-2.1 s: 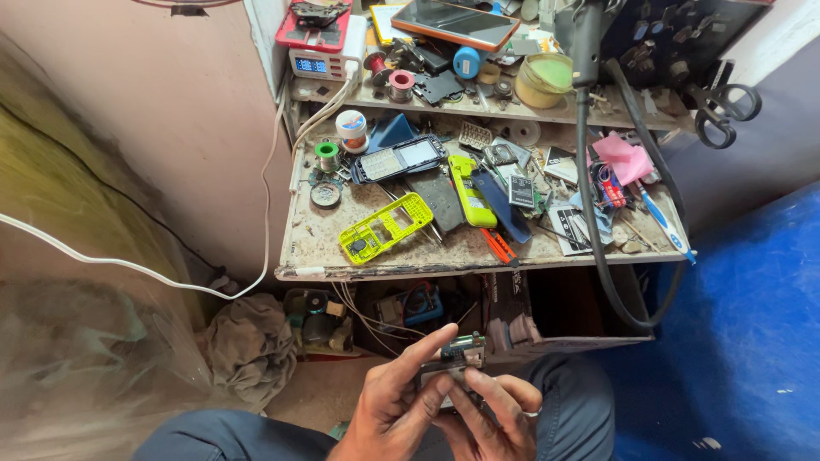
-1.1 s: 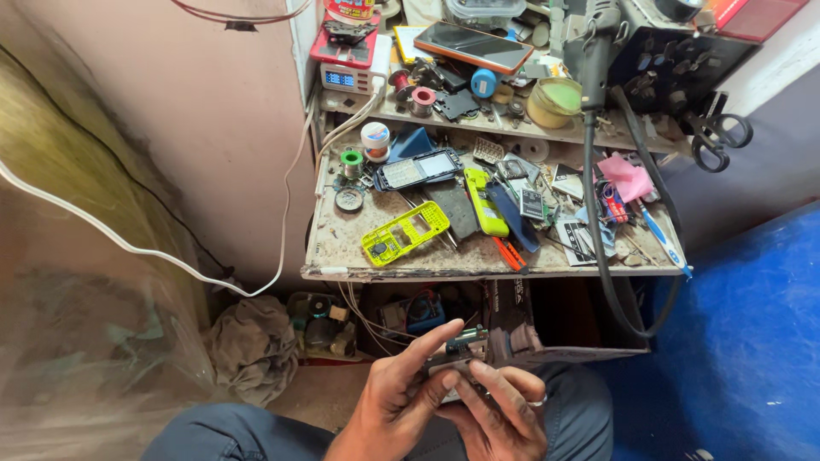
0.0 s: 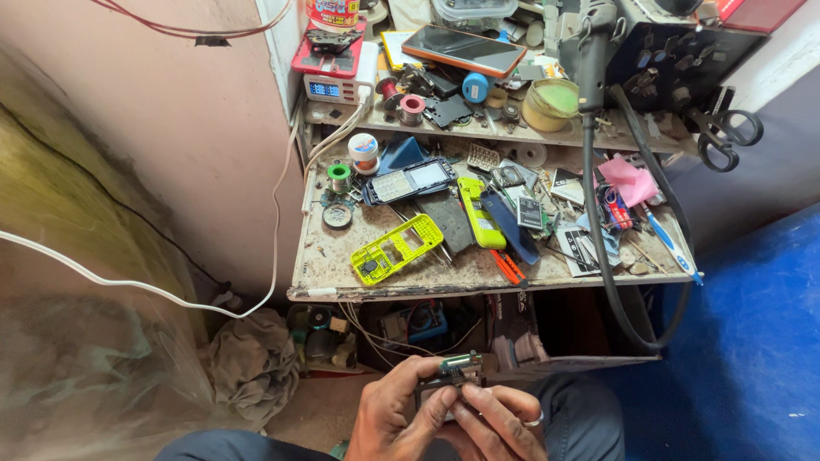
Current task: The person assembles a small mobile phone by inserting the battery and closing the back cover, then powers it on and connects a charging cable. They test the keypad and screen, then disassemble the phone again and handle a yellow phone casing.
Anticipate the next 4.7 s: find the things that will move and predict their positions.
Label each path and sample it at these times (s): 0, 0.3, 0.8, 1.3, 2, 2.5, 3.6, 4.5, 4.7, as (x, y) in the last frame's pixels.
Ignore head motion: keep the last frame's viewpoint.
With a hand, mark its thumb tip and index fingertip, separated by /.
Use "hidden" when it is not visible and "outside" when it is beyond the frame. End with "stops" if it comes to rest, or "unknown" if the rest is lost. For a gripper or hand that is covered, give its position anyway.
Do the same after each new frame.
bare phone board with screen and keypad: (461, 376) (460, 375) (478, 405) outside outside outside (471, 455) outside outside
phone battery with white label: (436, 400) (433, 397) (433, 429) outside outside outside outside outside outside
left hand: (450, 393)/(447, 364) (451, 392)/(441, 364) (477, 428)/(482, 419) outside outside outside (453, 460)/(449, 436) outside/(453, 456) outside/(450, 459)
right hand: (442, 411)/(458, 402) (441, 408)/(459, 401) (545, 403)/(495, 407) outside outside outside outside/(481, 418) outside/(464, 456) outside

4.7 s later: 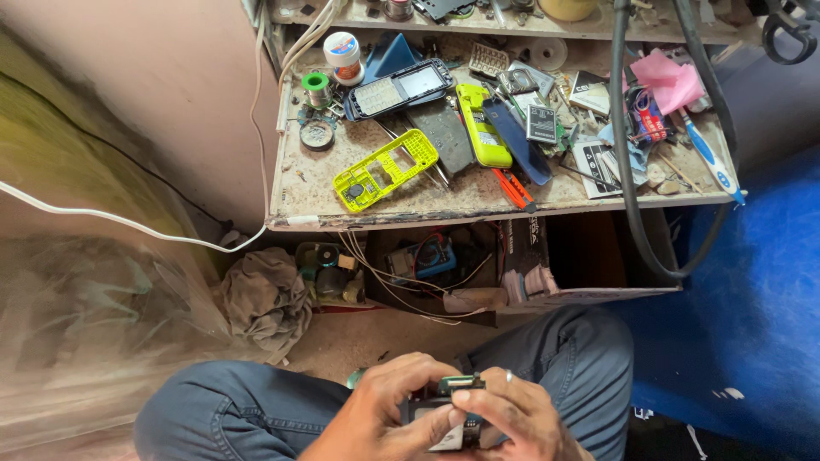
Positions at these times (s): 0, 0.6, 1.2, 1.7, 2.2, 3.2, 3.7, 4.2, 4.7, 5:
bare phone board with screen and keypad: (464, 393) (450, 405) (457, 409) (469, 386) (469, 364) (445, 359) (458, 317) (459, 333) (459, 277) (457, 265)
phone battery with white label: (437, 423) (437, 430) (418, 407) (438, 386) (437, 366) (415, 364) (431, 320) (432, 338) (425, 282) (425, 267)
left hand: (455, 420)/(454, 387) (449, 430)/(442, 401) (408, 410)/(424, 415) (446, 438)/(466, 420) (460, 411)/(443, 323) (442, 391)/(421, 332) (455, 348)/(438, 290) (455, 364)/(437, 310) (452, 313)/(433, 252) (451, 295)/(435, 235)
right hand: (451, 449)/(463, 394) (454, 444)/(474, 404) (472, 444)/(449, 429) (473, 407)/(447, 407) (466, 376)/(449, 369) (461, 382)/(440, 351) (470, 336)/(457, 307) (471, 351)/(458, 322) (472, 299)/(462, 267) (470, 281)/(457, 254)

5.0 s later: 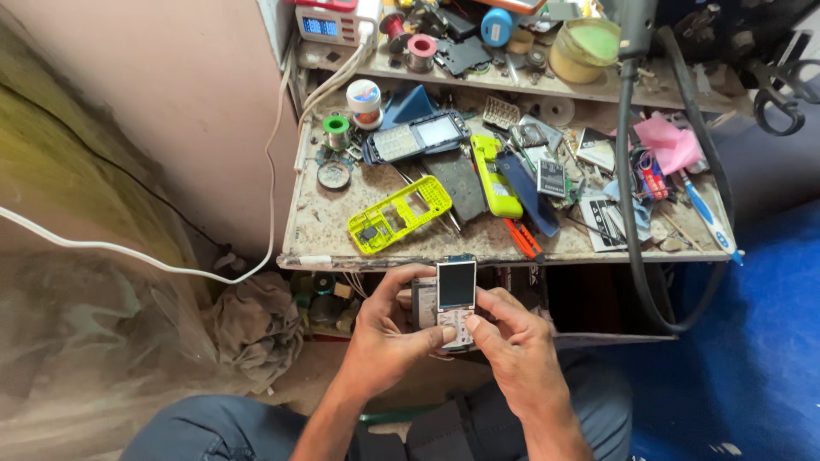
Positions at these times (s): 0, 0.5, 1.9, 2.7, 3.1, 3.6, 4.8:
bare phone board with screen and keypad: (456, 303) (453, 289) (453, 293) (417, 276) (421, 277) (423, 279) (441, 296)
phone battery with white label: (424, 305) (421, 292) (422, 294) (384, 278) (388, 282) (390, 283) (407, 297)
left hand: (449, 334)/(435, 272) (448, 320)/(432, 259) (448, 325)/(432, 261) (414, 306)/(390, 245) (418, 310)/(396, 247) (419, 311)/(397, 249) (433, 328)/(415, 262)
right hand: (468, 321)/(456, 292) (467, 307)/(456, 278) (466, 314)/(453, 283) (553, 287)/(545, 264) (550, 291)/(543, 265) (683, 340)/(569, 264) (450, 318)/(447, 320)

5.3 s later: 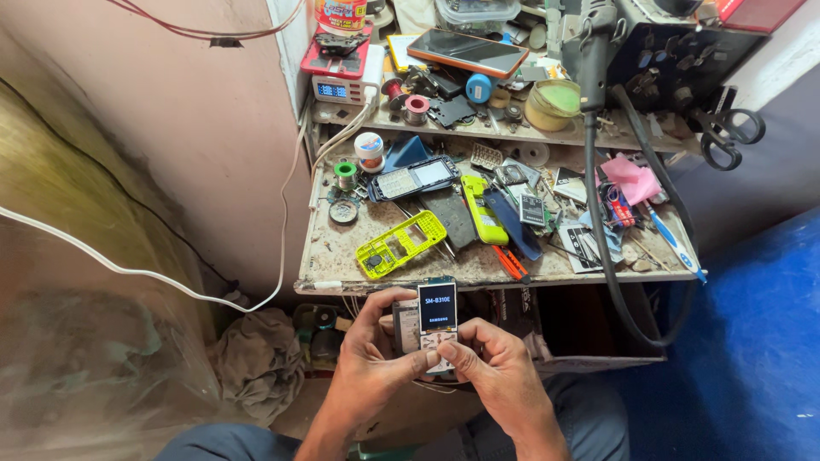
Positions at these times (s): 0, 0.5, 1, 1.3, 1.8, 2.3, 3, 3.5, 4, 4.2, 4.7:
left hand: (434, 357)/(413, 295) (439, 354)/(419, 294) (438, 354)/(419, 294) (437, 353)/(417, 293) (436, 351)/(416, 292) (436, 353)/(415, 294) (434, 356)/(413, 295) (425, 350)/(401, 291) (426, 350)/(401, 292) (430, 351)/(405, 292) (419, 350)/(398, 290)
right hand: (446, 347)/(443, 348) (452, 345)/(448, 348) (452, 346)/(448, 349) (450, 344)/(446, 347) (449, 343)/(446, 346) (448, 344)/(444, 348) (447, 346)/(443, 349) (457, 345)/(446, 329) (448, 343)/(440, 334) (451, 341)/(443, 334) (449, 347)/(441, 342)

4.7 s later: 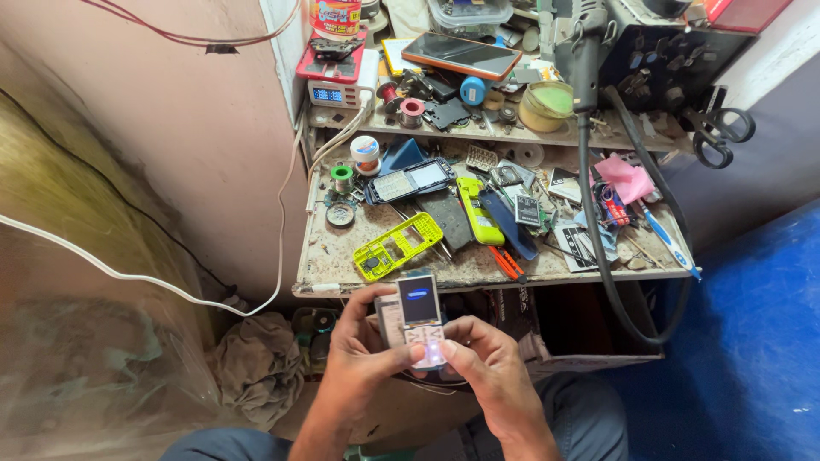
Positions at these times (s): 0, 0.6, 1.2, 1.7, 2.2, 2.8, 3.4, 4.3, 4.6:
bare phone board with screen and keypad: (422, 320) (312, 316) (267, 345) (257, 373) (277, 371) (369, 354) (429, 419) (448, 451) (453, 453)
phone battery with white label: (389, 323) (286, 319) hidden hidden hidden (337, 353) (403, 411) (416, 442) (420, 442)
white charging cable: hidden (386, 344) (410, 355) (410, 363) (418, 362) (434, 379) (483, 400) (437, 358) (445, 359)
left hand: (418, 351)/(396, 291) (317, 356)/(290, 276) (285, 396)/(234, 323) (284, 421)/(221, 329) (296, 419)/(247, 339) (370, 392)/(336, 316) (424, 454)/(418, 374) outside/(427, 407) outside/(432, 409)
right hand: (448, 347)/(439, 343) (477, 332)/(480, 328) (456, 351)/(458, 349) (451, 397)/(454, 401) (452, 390)/(458, 398) (462, 366)/(455, 352) (513, 412)/(497, 386) (496, 422)/(478, 412) (501, 432)/(473, 390)

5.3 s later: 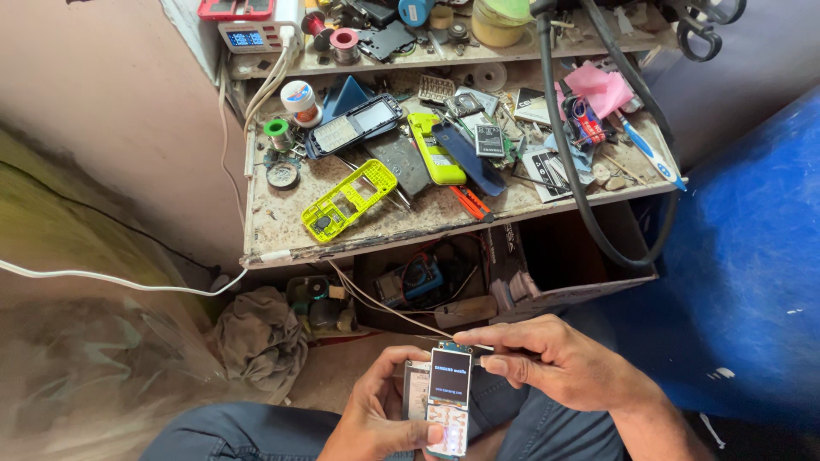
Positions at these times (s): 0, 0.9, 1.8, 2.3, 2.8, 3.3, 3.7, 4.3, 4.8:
bare phone board with screen and keypad: (448, 398) (448, 373) (447, 374) (447, 373) (448, 373) (447, 373) (451, 378) (442, 369) (416, 344)
phone battery with white label: (416, 391) (421, 370) (420, 372) (421, 371) (420, 371) (419, 371) (422, 374) (414, 367) (388, 352)
white charging cable: (387, 311) (384, 308) (383, 308) (381, 307) (382, 307) (381, 307) (382, 309) (385, 310) (362, 305)
left hand: (440, 435)/(429, 358) (445, 401)/(433, 342) (445, 401)/(431, 343) (446, 402)/(431, 342) (445, 402)/(431, 343) (444, 402)/(430, 343) (445, 405)/(433, 346) (438, 396)/(422, 339) (417, 372)/(392, 324)
right hand: (490, 371)/(459, 339) (478, 345)/(454, 324) (479, 346)/(455, 325) (479, 345)/(455, 324) (478, 345)/(454, 324) (477, 346)/(453, 324) (484, 349)/(459, 323) (490, 342)/(465, 317) (436, 361)/(431, 360)

